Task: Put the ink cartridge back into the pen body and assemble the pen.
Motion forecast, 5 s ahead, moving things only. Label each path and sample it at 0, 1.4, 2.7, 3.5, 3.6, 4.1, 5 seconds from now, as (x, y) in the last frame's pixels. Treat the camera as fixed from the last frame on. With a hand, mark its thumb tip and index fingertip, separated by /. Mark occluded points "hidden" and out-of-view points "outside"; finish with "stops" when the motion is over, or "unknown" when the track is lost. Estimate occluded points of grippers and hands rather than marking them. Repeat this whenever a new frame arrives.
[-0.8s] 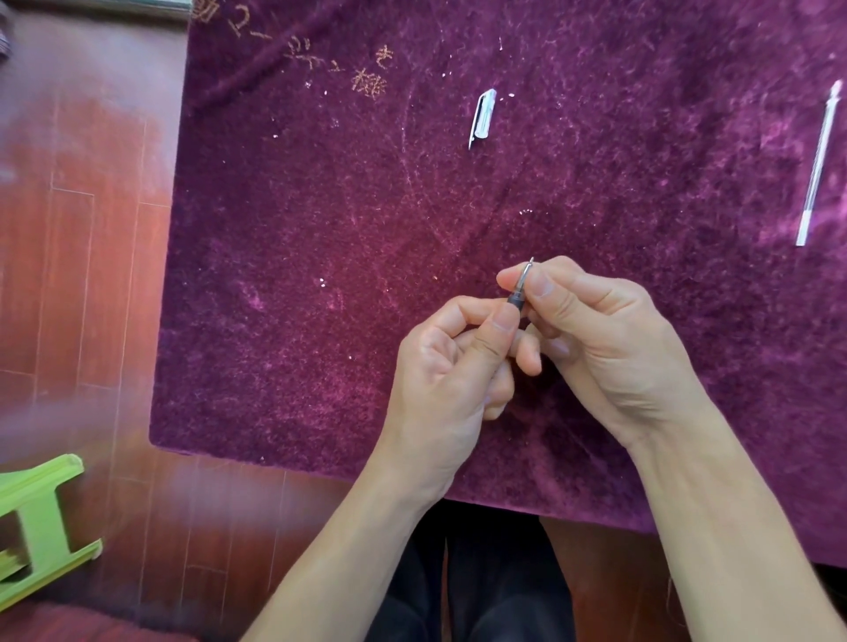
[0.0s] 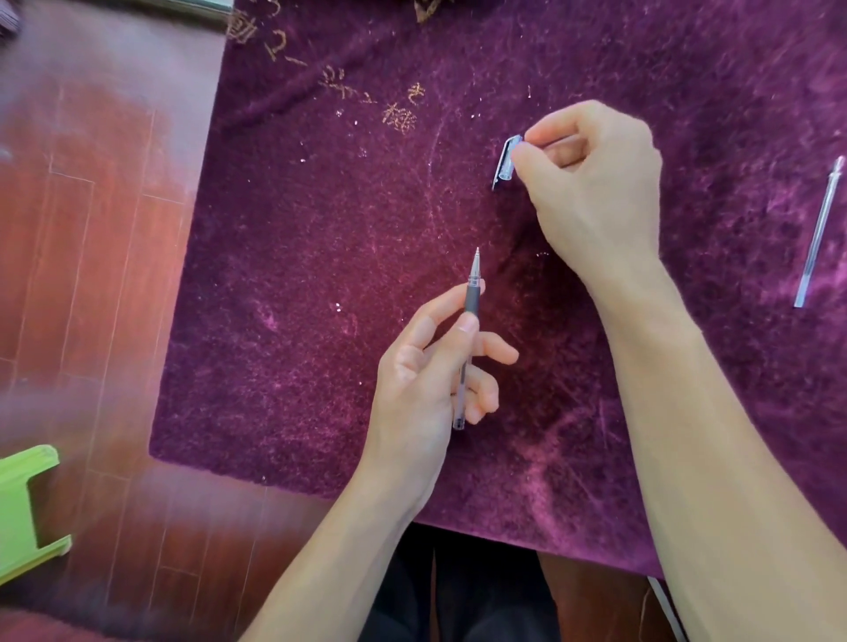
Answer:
gel pen with black grip: (467, 340) (545, 376) (541, 366) (525, 380) (524, 382) (527, 426) (549, 205)
clear pen cap with clip: (508, 159) (620, 301) (587, 314) (565, 334) (565, 338) (554, 364) (599, 124)
left hand: (468, 322)/(479, 289) (538, 380)/(562, 361) (536, 372)/(558, 351) (518, 383)/(534, 377) (516, 385)/(534, 381) (539, 421)/(526, 420) (565, 194)/(552, 195)
right hand: (526, 140)/(525, 138) (620, 292)/(619, 270) (587, 301)/(584, 280) (562, 321)/(565, 304) (560, 324)/(563, 307) (547, 345)/(552, 330) (629, 352)/(609, 376)

